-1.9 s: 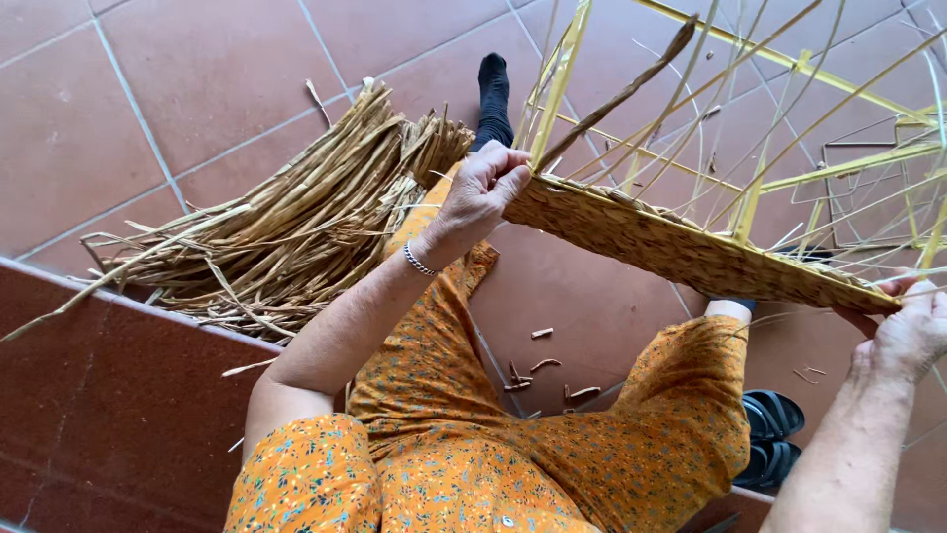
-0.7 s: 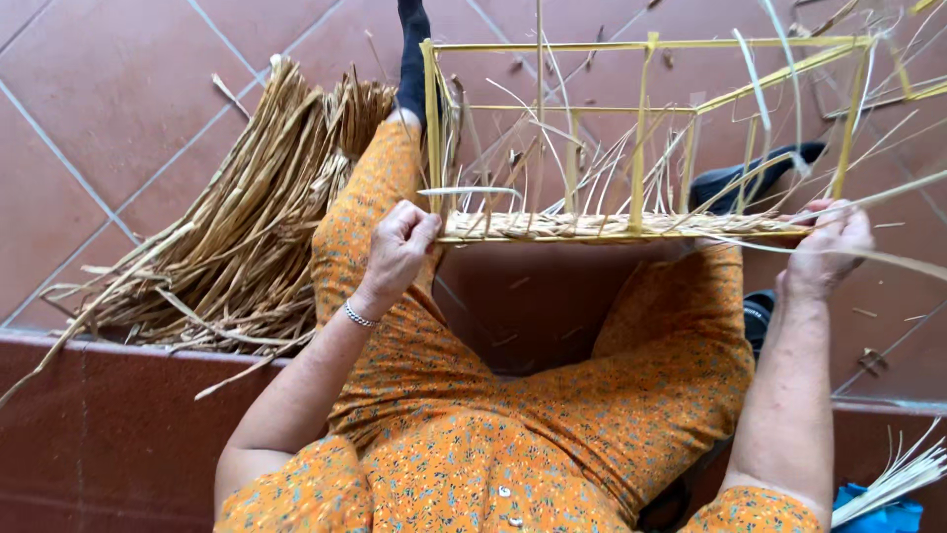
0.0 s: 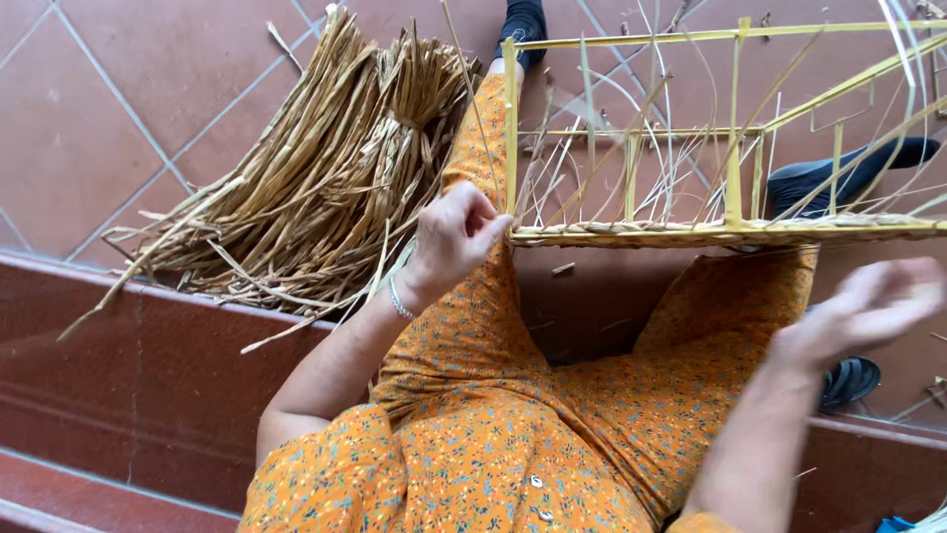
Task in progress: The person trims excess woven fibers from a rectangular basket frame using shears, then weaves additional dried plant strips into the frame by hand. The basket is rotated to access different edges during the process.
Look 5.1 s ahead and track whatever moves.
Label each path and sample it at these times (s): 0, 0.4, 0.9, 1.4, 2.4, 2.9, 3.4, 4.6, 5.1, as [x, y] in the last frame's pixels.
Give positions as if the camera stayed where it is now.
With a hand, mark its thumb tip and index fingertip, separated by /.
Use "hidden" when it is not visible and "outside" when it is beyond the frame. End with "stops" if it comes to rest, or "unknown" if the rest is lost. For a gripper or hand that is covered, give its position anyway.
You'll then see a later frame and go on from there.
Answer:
dried brown plant strip: hidden [561, 153] [534, 188] [530, 235] [529, 245] [531, 248] [523, 260] [558, 292] [515, 276]
left hand: [508, 218]/[486, 214] [565, 171]/[544, 167] [526, 220]/[550, 203] [519, 237]/[522, 232] [521, 250]/[529, 238] [517, 244]/[521, 246] [508, 234]/[506, 217] stops
right hand: [878, 260]/[899, 248] [552, 277]/[547, 265] [533, 246]/[529, 254] [533, 243]/[532, 251] [520, 253]/[529, 250] [522, 255]/[538, 247] [513, 276]/[525, 285] [562, 293]/[555, 311] [510, 281]/[505, 286]

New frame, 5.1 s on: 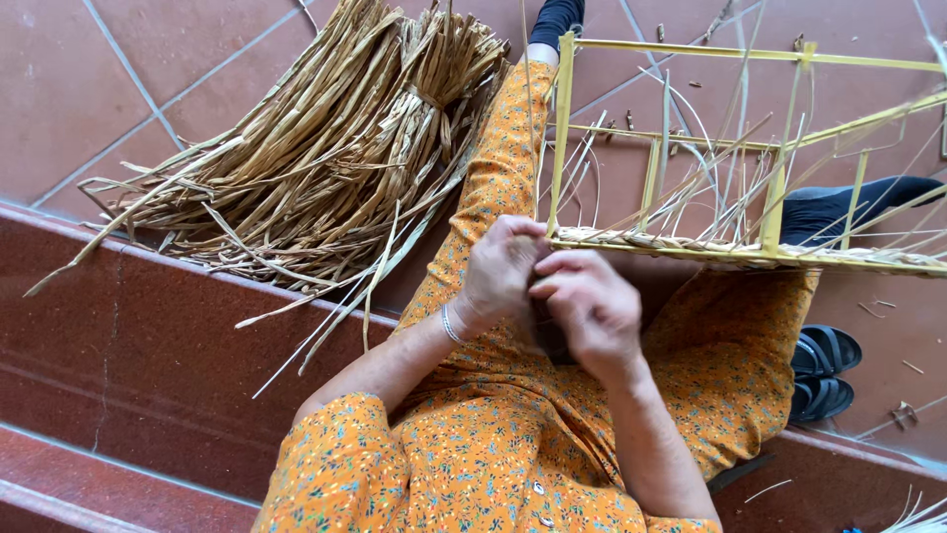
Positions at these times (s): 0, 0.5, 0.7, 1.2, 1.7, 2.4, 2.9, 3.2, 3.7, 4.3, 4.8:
dried brown plant strip: [539, 277] [515, 216] [510, 214] [559, 231] [578, 223] [599, 239] [575, 222] [568, 239] [559, 238] [564, 240] [561, 251]
left hand: [542, 238]/[539, 224] [541, 227]/[520, 209] [547, 230]/[529, 209] [544, 218]/[535, 205] [551, 235]/[562, 219] [562, 249]/[561, 214] [568, 216]/[579, 214] [563, 240]/[564, 229] [558, 227]/[547, 217] [557, 237]/[562, 232] [547, 249]/[564, 198]
right hand: [547, 286]/[540, 290] [572, 207]/[573, 191] [570, 210]/[561, 191] [571, 207]/[566, 192] [588, 202]/[585, 193] [624, 244]/[639, 229] [557, 266]/[559, 266] [560, 250]/[563, 254] [556, 246]/[569, 255] [555, 245]/[571, 248] [559, 263]/[570, 265]

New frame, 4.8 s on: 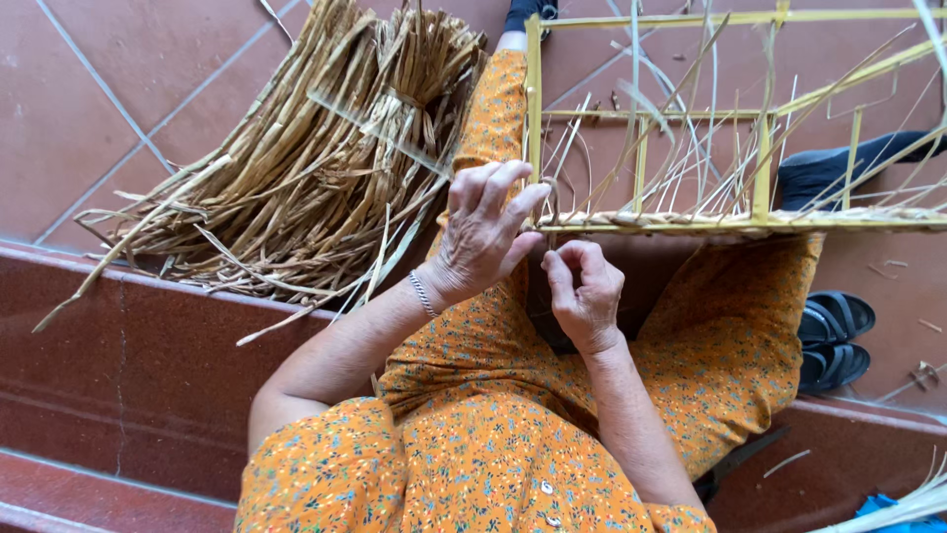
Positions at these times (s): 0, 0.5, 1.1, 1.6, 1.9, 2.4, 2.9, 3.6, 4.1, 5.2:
dried brown plant strip: [550, 240] [536, 277] [549, 285] [546, 189] [545, 199] [548, 197] [544, 212] [553, 223] [557, 218] [542, 252]
left hand: [535, 239]/[544, 187] [525, 239]/[543, 212] [533, 235]/[547, 216] [551, 208]/[552, 176] [548, 166]/[547, 111] [531, 183]/[549, 153] [540, 206]/[554, 197] [553, 215]/[560, 200] [532, 238]/[560, 185] [542, 239]/[540, 229]
right hand: [549, 252]/[561, 254] [530, 328]/[539, 330] [549, 290]/[551, 264] [578, 258]/[581, 244] [552, 242]/[564, 243] [551, 235]/[562, 240] [556, 229]/[564, 230] [554, 232]/[566, 230] [545, 242]/[556, 245] [544, 274]/[542, 263]

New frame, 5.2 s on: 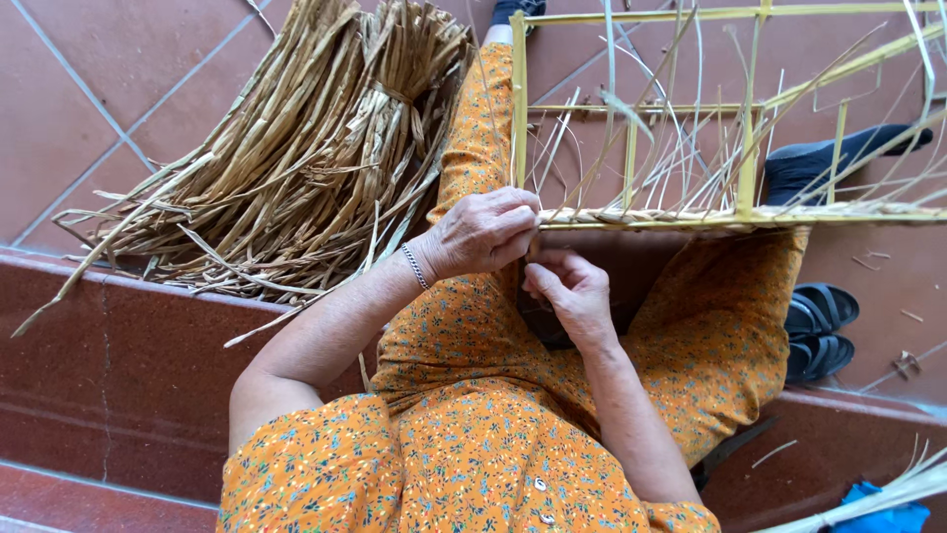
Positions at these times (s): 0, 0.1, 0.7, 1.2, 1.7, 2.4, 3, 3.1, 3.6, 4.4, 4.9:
dried brown plant strip: [533, 249] [541, 248] [557, 202] [555, 180] [546, 205] [548, 214] stops
left hand: [532, 236]/[529, 226] [530, 234]/[528, 225] [550, 211]/[550, 194] [538, 187]/[561, 171] [553, 201]/[563, 189] [551, 202]/[558, 198] [550, 212]/[560, 216] [547, 210]/[556, 212] [545, 210]/[559, 218] [544, 214]/[549, 215] [546, 213]/[556, 205]
right hand: [535, 270]/[533, 260] [550, 266]/[545, 263] [606, 237]/[575, 232] [560, 232]/[563, 237] [558, 231]/[562, 236] [557, 232]/[559, 234] [558, 235]/[572, 233] [554, 240]/[570, 235] [554, 233]/[566, 240] [558, 234]/[566, 234] [552, 242]/[561, 237]

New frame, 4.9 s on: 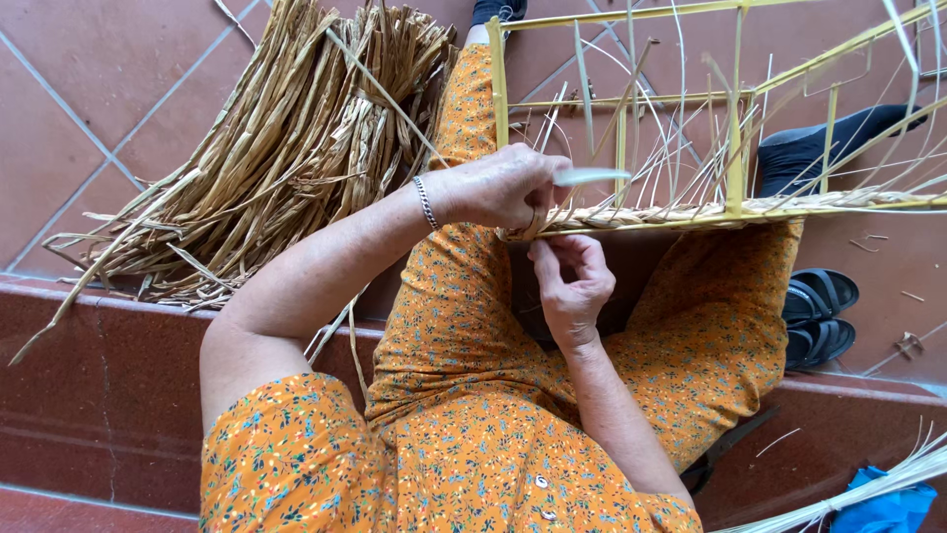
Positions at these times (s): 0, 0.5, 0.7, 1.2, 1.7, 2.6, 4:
dried brown plant strip: [537, 219] [558, 248] [552, 257] [551, 215] [547, 202] [543, 223] [543, 225]
left hand: [535, 215]/[544, 206] [552, 228]/[541, 221] [545, 223]/[537, 217] [541, 226]/[547, 203] [550, 197]/[553, 180] [539, 211]/[546, 204] [542, 225]/[542, 216]
right hand: [543, 243]/[552, 238] [577, 261]/[583, 262] [574, 277]/[579, 281] [560, 227]/[561, 218] [555, 242]/[559, 244] [550, 232]/[562, 229] [545, 242]/[552, 243]

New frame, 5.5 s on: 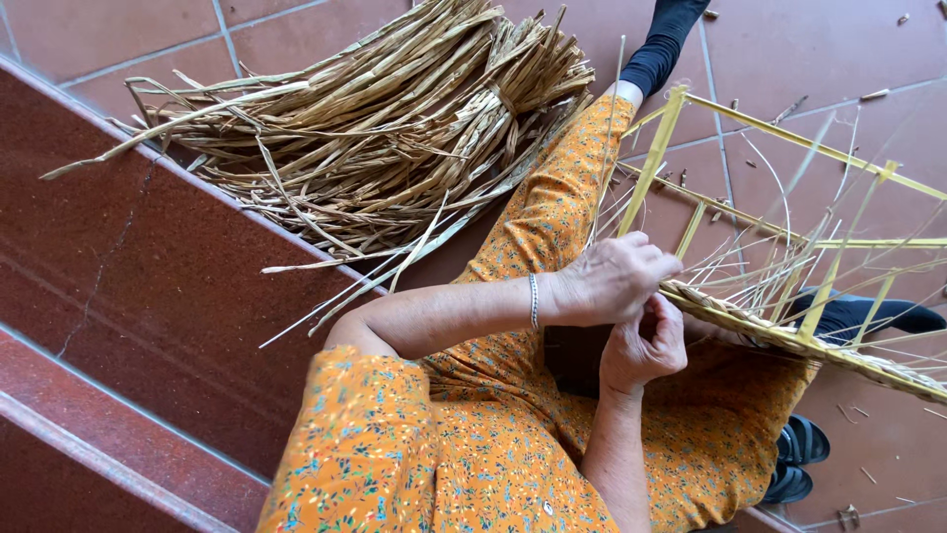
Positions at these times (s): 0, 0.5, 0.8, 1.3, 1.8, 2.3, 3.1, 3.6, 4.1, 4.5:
rectangular yellow basket frame with woven panel: [806, 259] [807, 262] [805, 265] [828, 261] [837, 262] [827, 258] [820, 264] [826, 266] [837, 262] [837, 265]
dried brown plant strip: [656, 293] [654, 292] [650, 303] [638, 295] [634, 277] [631, 265] [643, 260] [636, 262] [638, 291] [644, 301]
left hand: [649, 287]/[665, 273] [656, 280]/[668, 265] [641, 301]/[638, 285] [631, 293]/[639, 276] [624, 266]/[654, 256] [643, 258]/[644, 253] [640, 278]/[643, 271] [631, 273]/[634, 275] [625, 292]/[646, 282] [630, 292]/[655, 272]
right hand: [635, 291]/[649, 292] [634, 281]/[644, 290] [657, 312]/[660, 316] [643, 304]/[651, 312] [648, 281]/[642, 283] [645, 305]/[643, 304] [631, 291]/[632, 297] [628, 295]/[634, 302] [637, 298]/[633, 311] [649, 311]/[655, 317]

